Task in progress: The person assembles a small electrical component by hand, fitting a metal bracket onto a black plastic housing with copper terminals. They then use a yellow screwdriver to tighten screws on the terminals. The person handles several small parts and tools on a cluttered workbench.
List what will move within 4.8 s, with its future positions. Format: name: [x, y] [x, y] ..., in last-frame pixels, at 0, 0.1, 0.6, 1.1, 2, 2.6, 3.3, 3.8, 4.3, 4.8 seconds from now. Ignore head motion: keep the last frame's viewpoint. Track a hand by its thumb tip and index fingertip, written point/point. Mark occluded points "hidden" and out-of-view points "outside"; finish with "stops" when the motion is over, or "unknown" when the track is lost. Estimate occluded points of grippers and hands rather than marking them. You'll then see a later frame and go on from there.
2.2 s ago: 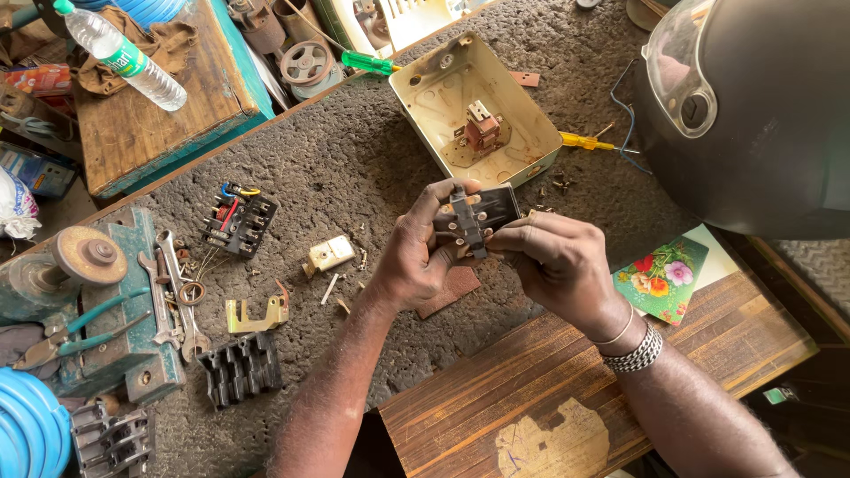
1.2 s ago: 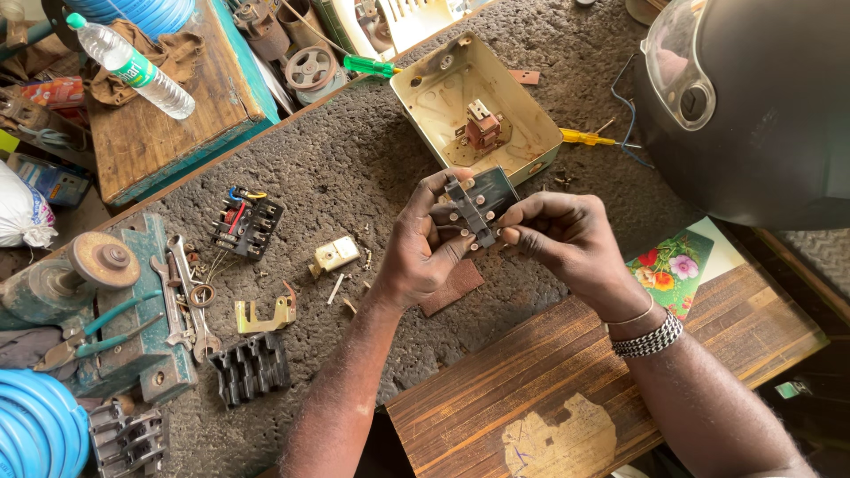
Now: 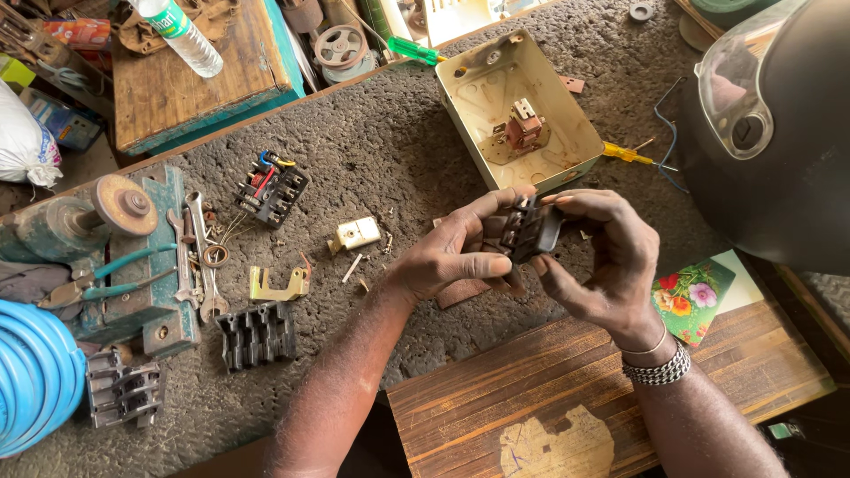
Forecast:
black plastic housing with copper terminals: [531, 230] [535, 227] [534, 240] [524, 249] [510, 224] [530, 234] [538, 223] [551, 236] [549, 252] [542, 265]
left hand: [503, 268]/[531, 192] [513, 284]/[535, 191] [505, 293]/[531, 192] [498, 294]/[527, 188] [500, 222]/[498, 191] [470, 201]/[489, 185] [490, 233]/[502, 201] [502, 243]/[500, 229] [498, 265]/[494, 248] [495, 297]/[494, 277]
right hand: [536, 258]/[562, 201] [540, 257]/[572, 200] [538, 271]/[571, 222] [517, 287]/[549, 233] [518, 265]/[524, 239] [534, 265]/[559, 224] [557, 247]/[546, 189] [577, 259]/[524, 201] [599, 269]/[518, 217] [582, 278]/[509, 231]

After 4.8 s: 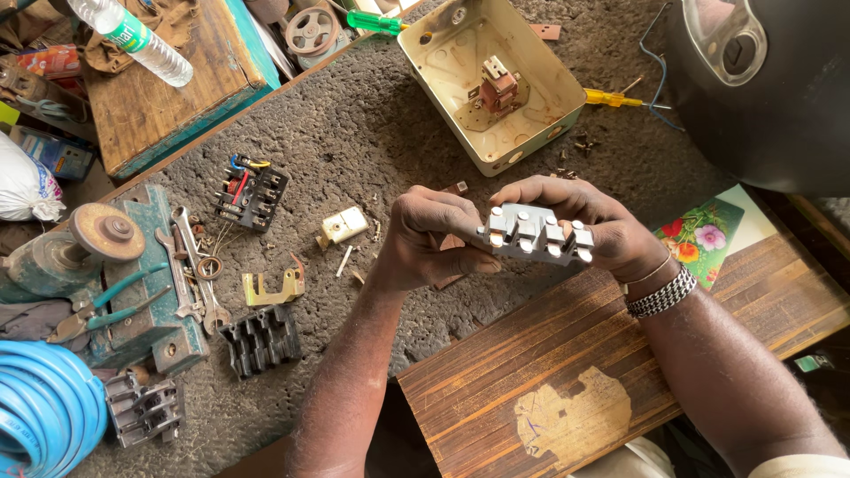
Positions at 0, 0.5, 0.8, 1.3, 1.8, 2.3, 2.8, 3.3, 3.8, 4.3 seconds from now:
black plastic housing with copper terminals: [537, 231] [526, 236] [519, 230] [495, 180] [498, 181] [499, 176] [505, 182] [525, 196] stops
left hand: [491, 271]/[488, 250] [490, 276]/[489, 251] [493, 275]/[498, 205] [478, 211]/[467, 187] [480, 208]/[471, 194] [486, 205]/[476, 189] [492, 210]/[474, 196] [506, 222]/[499, 191] [510, 220]/[499, 184] [517, 255]/[517, 184]
right hand: [579, 238]/[501, 199] [565, 247]/[496, 210] [558, 234]/[500, 197] [536, 224]/[535, 158] [526, 220]/[529, 165] [527, 215]/[527, 160] [561, 174]/[527, 146] [561, 168]/[537, 164] [552, 174]/[530, 159] [547, 168]/[533, 158]

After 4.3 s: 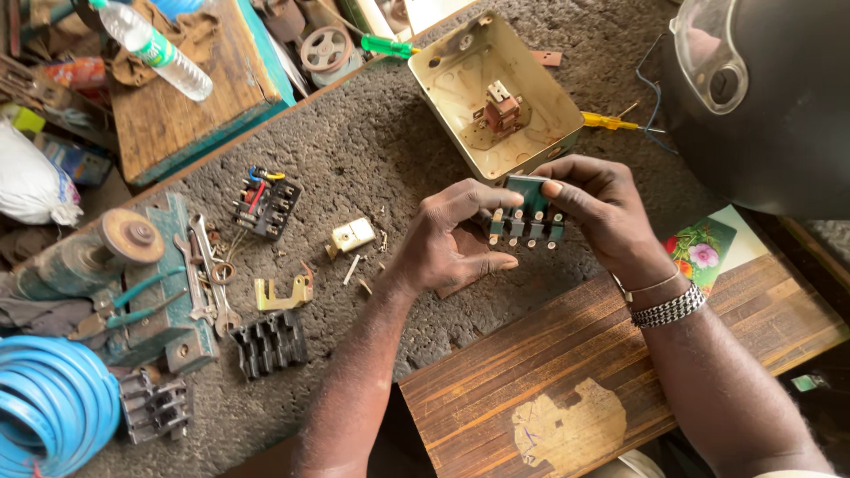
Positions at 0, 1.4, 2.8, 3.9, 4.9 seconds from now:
black plastic housing with copper terminals: [527, 212] [604, 168] [483, 246] [478, 235] [475, 236]
left hand: [518, 268]/[518, 200] [417, 180]/[429, 147] outside [328, 268]/[256, 262] [367, 269]/[347, 259]
right hand: [548, 186]/[535, 176] [624, 139]/[619, 136] [501, 247]/[496, 225] [494, 234]/[494, 221] [489, 237]/[500, 226]

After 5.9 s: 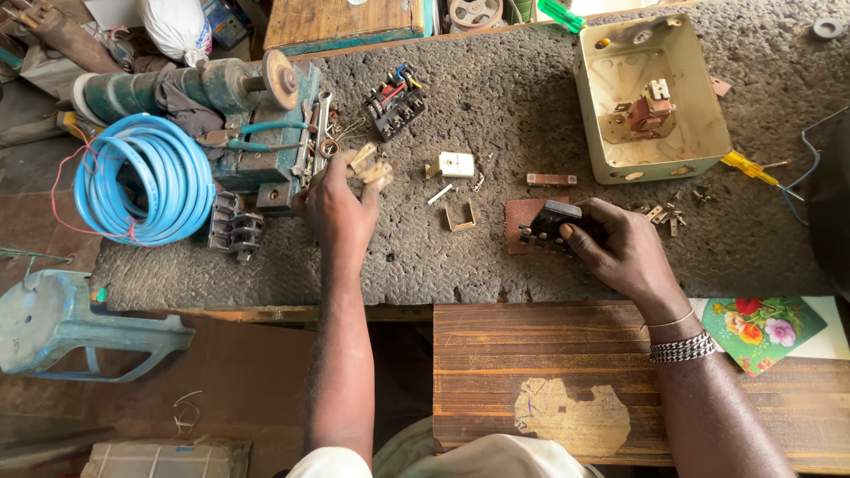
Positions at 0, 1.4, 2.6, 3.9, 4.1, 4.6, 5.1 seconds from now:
brass U-shaped bracket: [369, 167] [366, 168] [446, 163] [562, 278] [556, 273] [540, 290] [529, 280]
small rectangular brass plate: [456, 165] [438, 177] [475, 149] stops
left hand: [378, 179]/[353, 144] [472, 174]/[479, 149] [450, 173]/[419, 127] [540, 297]/[501, 222] [535, 298]/[502, 226] [529, 300]/[521, 250] [517, 287]/[509, 234]
right hand: [565, 230]/[573, 219] [565, 230]/[577, 224] [591, 202]/[599, 183] [564, 224]/[579, 183] [553, 225]/[562, 197] [547, 285]/[545, 276] [556, 278]/[535, 249]

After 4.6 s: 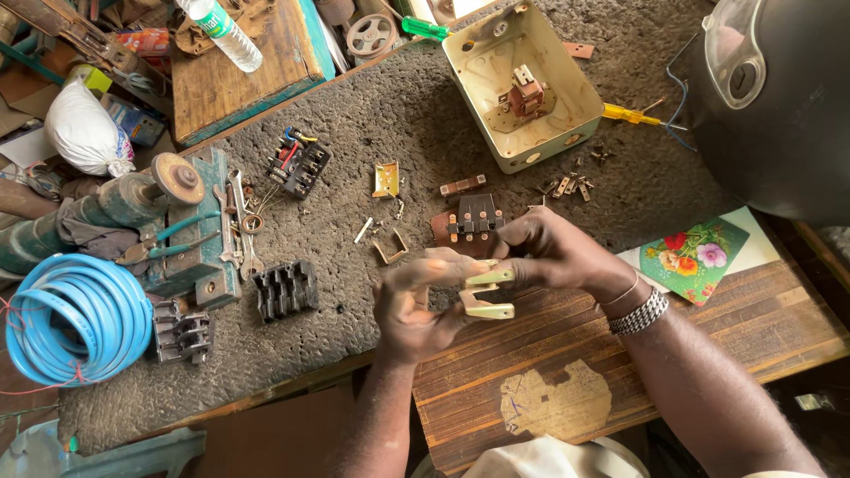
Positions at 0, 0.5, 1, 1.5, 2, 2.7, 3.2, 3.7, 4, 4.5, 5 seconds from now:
black plastic housing with copper terminals: [475, 218] [475, 218] [479, 220] [490, 218] [536, 175] [530, 182] [551, 173] [508, 214] [509, 215] [502, 216] [500, 212]
brass U-shaped bracket: [485, 293] [471, 288] [362, 109] [428, 137] [472, 187] [491, 197] [518, 183] [519, 186] [512, 191] [511, 197] [503, 196]
left hand: [480, 305]/[449, 265] [464, 297]/[433, 255] [372, 122]/[321, 65] [444, 144]/[437, 116] [479, 176]/[491, 165] [485, 191]/[481, 157] [484, 198]/[496, 152] [499, 204]/[506, 157] [500, 206]/[506, 169] [498, 212]/[505, 180] [491, 209]/[498, 176]
right hand: [499, 281]/[497, 273] [503, 273]/[478, 251] [483, 240]/[477, 193] [504, 244]/[494, 211] [553, 198]/[552, 165] [524, 211]/[530, 170] [546, 186]/[541, 168] [534, 196]/[505, 174] [540, 193]/[501, 190] [550, 185]/[498, 191] [542, 190]/[509, 183]

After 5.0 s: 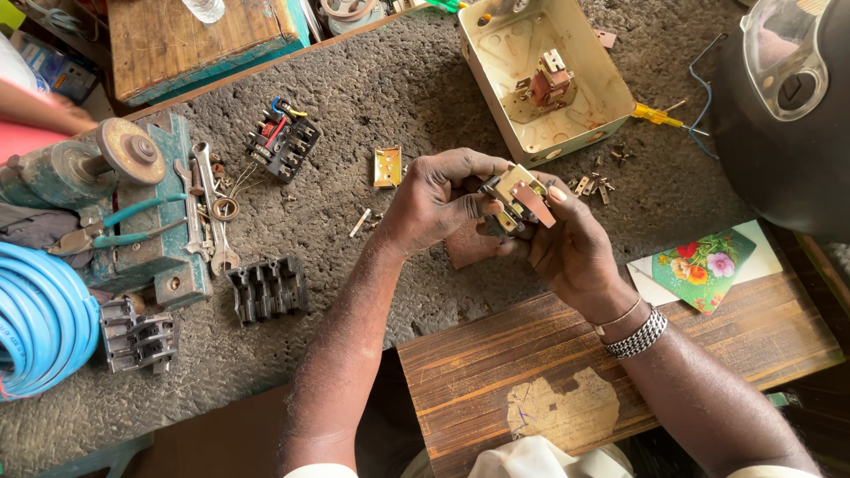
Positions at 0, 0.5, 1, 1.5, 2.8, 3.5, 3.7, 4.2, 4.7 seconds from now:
black plastic housing with copper terminals: [511, 210] [505, 204] [527, 173] [598, 140] [555, 152] [529, 149] [518, 153] [508, 167] [503, 168]
brass U-shaped bracket: [517, 194] [524, 202] [538, 183] [553, 152] [511, 154] [494, 149] [484, 139] [487, 148] [493, 147]
left hand: [500, 206]/[508, 170] [503, 211]/[512, 171] [499, 186]/[493, 162] [507, 264]/[527, 237] [568, 267]/[537, 161] [519, 202]/[517, 155] [511, 200]/[499, 152] [501, 202]/[491, 163] [489, 199]/[482, 165]
right hand: [555, 188]/[515, 177] [550, 196]/[524, 172] [562, 181]/[552, 156] [590, 149]/[635, 107] [543, 177]/[571, 142] [543, 214]/[571, 139] [526, 229]/[563, 152] [509, 255]/[544, 171] [502, 237]/[551, 164]

